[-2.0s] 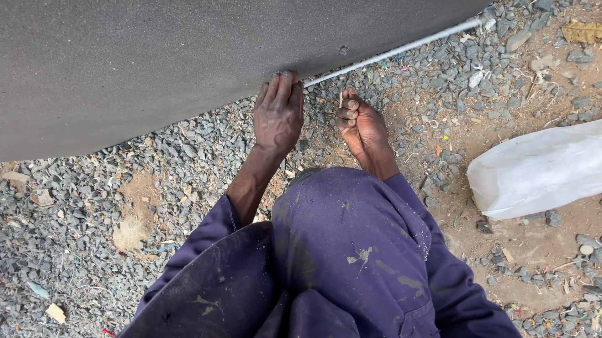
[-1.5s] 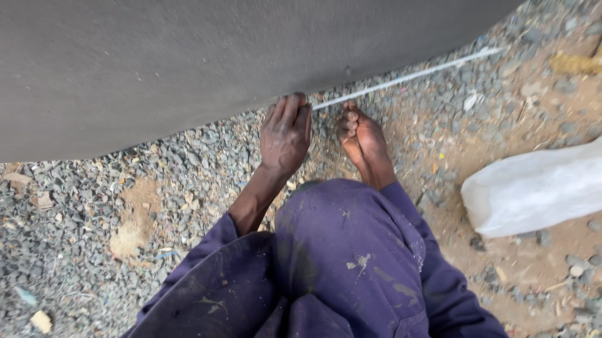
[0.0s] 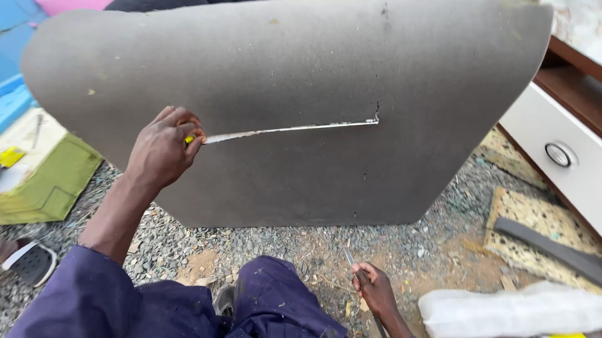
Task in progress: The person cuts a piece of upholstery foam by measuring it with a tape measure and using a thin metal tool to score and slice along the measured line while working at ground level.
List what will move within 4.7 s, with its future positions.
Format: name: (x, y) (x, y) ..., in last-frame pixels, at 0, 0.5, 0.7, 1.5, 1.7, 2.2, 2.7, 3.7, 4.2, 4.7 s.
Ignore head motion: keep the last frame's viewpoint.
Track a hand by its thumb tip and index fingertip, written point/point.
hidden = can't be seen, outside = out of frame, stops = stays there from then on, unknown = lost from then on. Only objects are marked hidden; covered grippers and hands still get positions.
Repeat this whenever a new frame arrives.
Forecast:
yellow tape measure with extended white tape: (277, 131) (276, 121) (278, 121) (276, 119) (276, 118) (274, 118) (278, 118) (272, 111) (274, 117) (284, 117)
thin metal hacksaw blade: (363, 285) (338, 258) (336, 256) (318, 231) (314, 220) (299, 216) (275, 191) (264, 173) (267, 181) (257, 178)
left hand: (205, 139)/(202, 141) (208, 127)/(203, 126) (206, 127)/(204, 126) (205, 124)/(205, 124) (205, 122)/(206, 122) (207, 120)/(205, 124) (210, 115)/(207, 126) (222, 113)/(208, 124) (216, 112)/(205, 121) (222, 112)/(215, 121)
right hand: (354, 270)/(349, 278) (328, 240)/(325, 242) (325, 232)/(321, 238) (310, 206)/(311, 205) (310, 198)/(312, 197) (294, 186)/(297, 187) (271, 164)/(273, 167) (260, 159)/(263, 155) (263, 163)/(267, 163) (256, 152)/(259, 152)

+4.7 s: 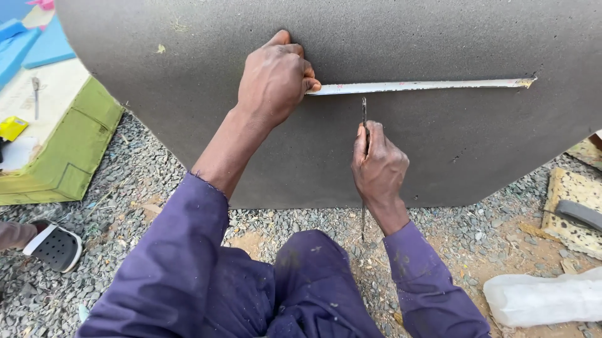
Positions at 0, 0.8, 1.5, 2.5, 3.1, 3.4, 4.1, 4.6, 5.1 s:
yellow tape measure with extended white tape: (406, 85) (410, 78) (395, 96) (371, 160) (372, 158) (372, 160) (373, 159) (378, 155) (355, 200)
thin metal hacksaw blade: (364, 160) (368, 149) (366, 183) (382, 256) (349, 200) (348, 199) (352, 197) (351, 189) (354, 253)
left hand: (321, 77)/(308, 88) (325, 83)/(305, 88) (314, 98)/(294, 100) (318, 157)/(308, 155) (317, 156)/(311, 154) (317, 160)/(310, 158) (317, 158)/(309, 158) (317, 158)/(299, 160) (311, 202)/(302, 203)
right hand: (364, 128)/(367, 128) (366, 117)/(370, 116) (362, 158)/(364, 159) (378, 243)/(379, 241) (347, 186)/(351, 187) (348, 181)/(352, 180) (350, 181)/(353, 179) (349, 171)/(354, 168) (349, 253)/(355, 254)

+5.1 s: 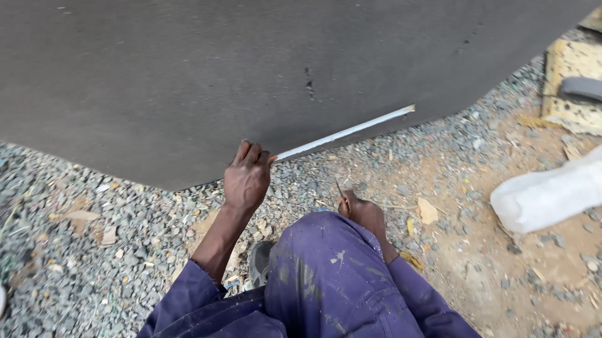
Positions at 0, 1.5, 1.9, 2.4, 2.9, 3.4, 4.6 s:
yellow tape measure with extended white tape: (334, 137) (332, 141) (333, 137) (334, 138) (335, 138) (334, 140) (330, 158)
thin metal hacksaw blade: (345, 200) (324, 177) (317, 166) (319, 163) (319, 167) (322, 175) (334, 199)
left hand: (277, 156)/(266, 159) (280, 157)/(274, 157) (281, 152)/(275, 151) (281, 151)/(275, 151) (281, 152)/(275, 152) (283, 153)/(276, 154) (288, 172)/(282, 171)
right hand: (340, 202)/(346, 200) (317, 176)/(322, 178) (317, 165)/(321, 162) (318, 161)/(323, 157) (317, 165)/(321, 164) (324, 182)/(328, 179) (332, 200)/(335, 199)

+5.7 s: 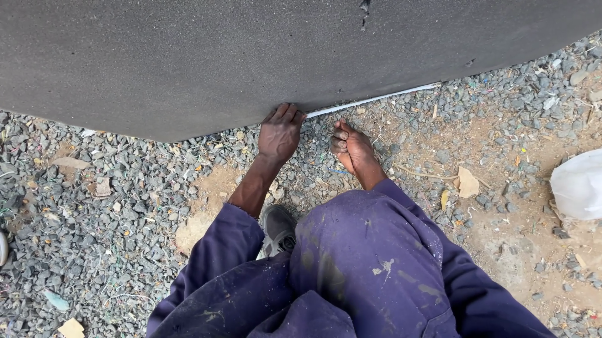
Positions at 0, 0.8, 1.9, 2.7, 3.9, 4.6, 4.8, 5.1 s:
yellow tape measure with extended white tape: (363, 101) (378, 109) outside hidden hidden hidden hidden hidden
thin metal hacksaw blade: (344, 131) (346, 149) (407, 188) (400, 97) (386, 101) (409, 161) (513, 98) hidden
left hand: (306, 116)/(300, 115) (307, 129)/(298, 131) (255, 26)/(233, 27) unknown
right hand: (341, 121)/(336, 124) (340, 120)/(343, 123) (410, 189)/(403, 180) (398, 54)/(400, 52) (383, 56)/(389, 54) (402, 146)/(402, 130) (523, 45)/(500, 42) unknown

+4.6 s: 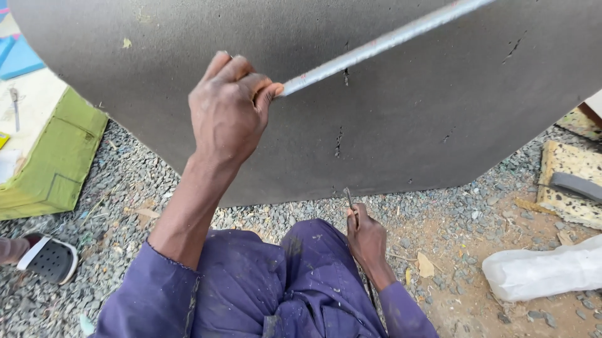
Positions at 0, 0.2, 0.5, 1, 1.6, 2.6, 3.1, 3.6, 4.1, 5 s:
yellow tape measure with extended white tape: (372, 49) (310, 26) (317, 35) (306, 38) (303, 42) outside outside outside outside outside
thin metal hacksaw blade: (357, 223) (365, 185) (358, 103) (353, 102) (355, 119) (504, 122) outside outside outside outside
left hand: (285, 85)/(268, 86) (279, 53)/(262, 49) (275, 64)/(260, 67) (259, 72)/(246, 73) (254, 74)/(242, 84) outside outside outside outside outside
right hand: (352, 214)/(353, 207) (361, 170)/(362, 170) (357, 74)/(358, 81) (352, 74)/(353, 80) (355, 93)/(352, 98) (446, 76)/(449, 106) outside/(535, 55) outside outside outside

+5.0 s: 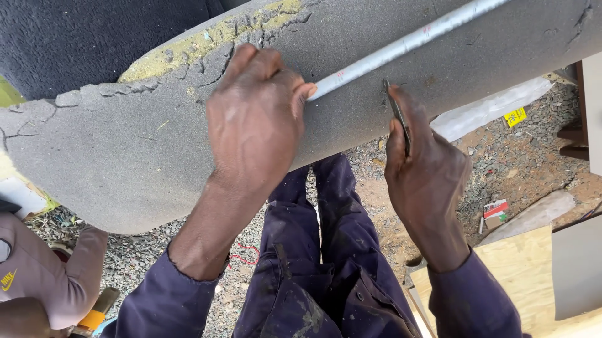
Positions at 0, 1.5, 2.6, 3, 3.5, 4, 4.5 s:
yellow tape measure with extended white tape: (400, 47) (425, 58) outside outside outside outside outside
thin metal hacksaw blade: (403, 130) (401, 189) (463, 82) (471, 71) (425, 57) (393, 7) outside
left hand: (312, 79)/(292, 91) (323, 103)/(306, 106) outside outside outside outside outside
right hand: (397, 124)/(400, 96) (395, 192)/(399, 174) (465, 91)/(447, 104) (472, 71)/(457, 83) (419, 60)/(412, 73) (378, 8)/(380, 32) outside

